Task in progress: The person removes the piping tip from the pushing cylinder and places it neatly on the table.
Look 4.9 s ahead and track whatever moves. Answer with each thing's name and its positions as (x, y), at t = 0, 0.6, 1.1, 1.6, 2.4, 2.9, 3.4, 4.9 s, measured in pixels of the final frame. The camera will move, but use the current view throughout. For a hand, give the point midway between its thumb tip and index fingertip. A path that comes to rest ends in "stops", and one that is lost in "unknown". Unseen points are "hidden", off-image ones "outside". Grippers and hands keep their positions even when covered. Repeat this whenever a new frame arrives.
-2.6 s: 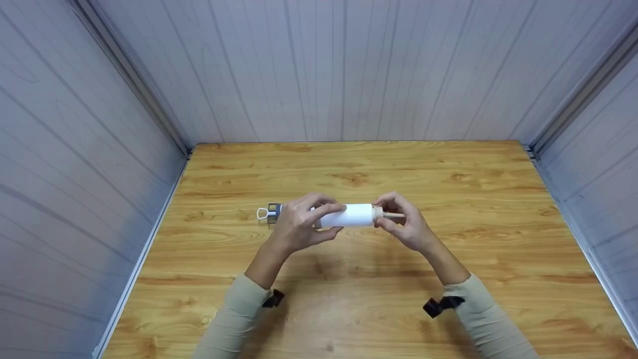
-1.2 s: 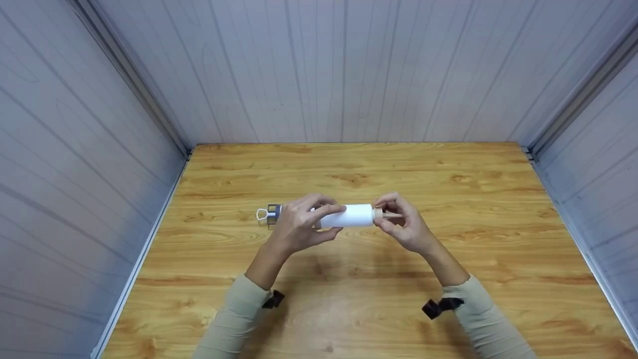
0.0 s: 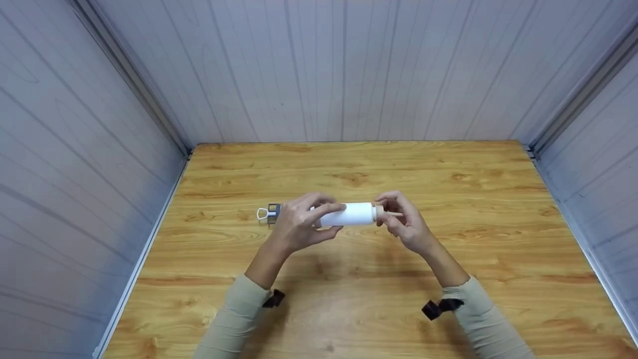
white cylinder with beige plunger: (338, 214) (338, 214) (338, 214) (338, 213) (338, 213) (338, 214) (337, 214) (305, 221)
beige screw collar: (380, 213) (380, 214) (379, 212) (378, 211) (381, 213) (381, 213) (383, 214) (393, 214)
beige piping tip: (393, 213) (393, 214) (392, 213) (392, 212) (393, 214) (393, 214) (395, 215) (405, 218)
left hand: (340, 214) (340, 214) (340, 213) (339, 213) (339, 214) (340, 214) (339, 214) (306, 221)
right hand: (377, 208) (375, 212) (372, 209) (373, 208) (374, 211) (375, 212) (376, 214) (390, 212)

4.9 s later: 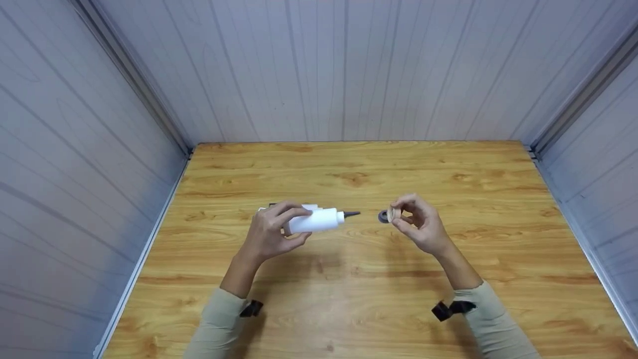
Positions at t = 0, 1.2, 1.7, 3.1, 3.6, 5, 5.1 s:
white cylinder with beige plunger: (306, 221) (285, 237) stops
left hand: (307, 221) (282, 237) (284, 240) (290, 239) (290, 239) (286, 235) (284, 233)

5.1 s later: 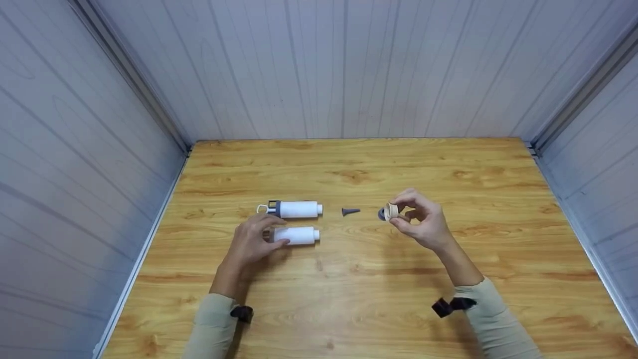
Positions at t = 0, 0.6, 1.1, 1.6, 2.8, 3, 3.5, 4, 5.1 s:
beige screw collar: (391, 211) (383, 218) (376, 220) (372, 218) (364, 215) (364, 215) (364, 214) (363, 214) (355, 206)
beige piping tip: (403, 215) (395, 223) (388, 225) (383, 222) (374, 219) (374, 219) (374, 218) (373, 218) (364, 210)
left hand: (284, 231) (299, 222) (323, 217) (343, 215) (357, 214) (357, 213) (357, 212) (357, 213) (349, 204)
right hand: (387, 211) (381, 217) (373, 219) (369, 217) (361, 215) (361, 214) (363, 214) (362, 214) (374, 210)

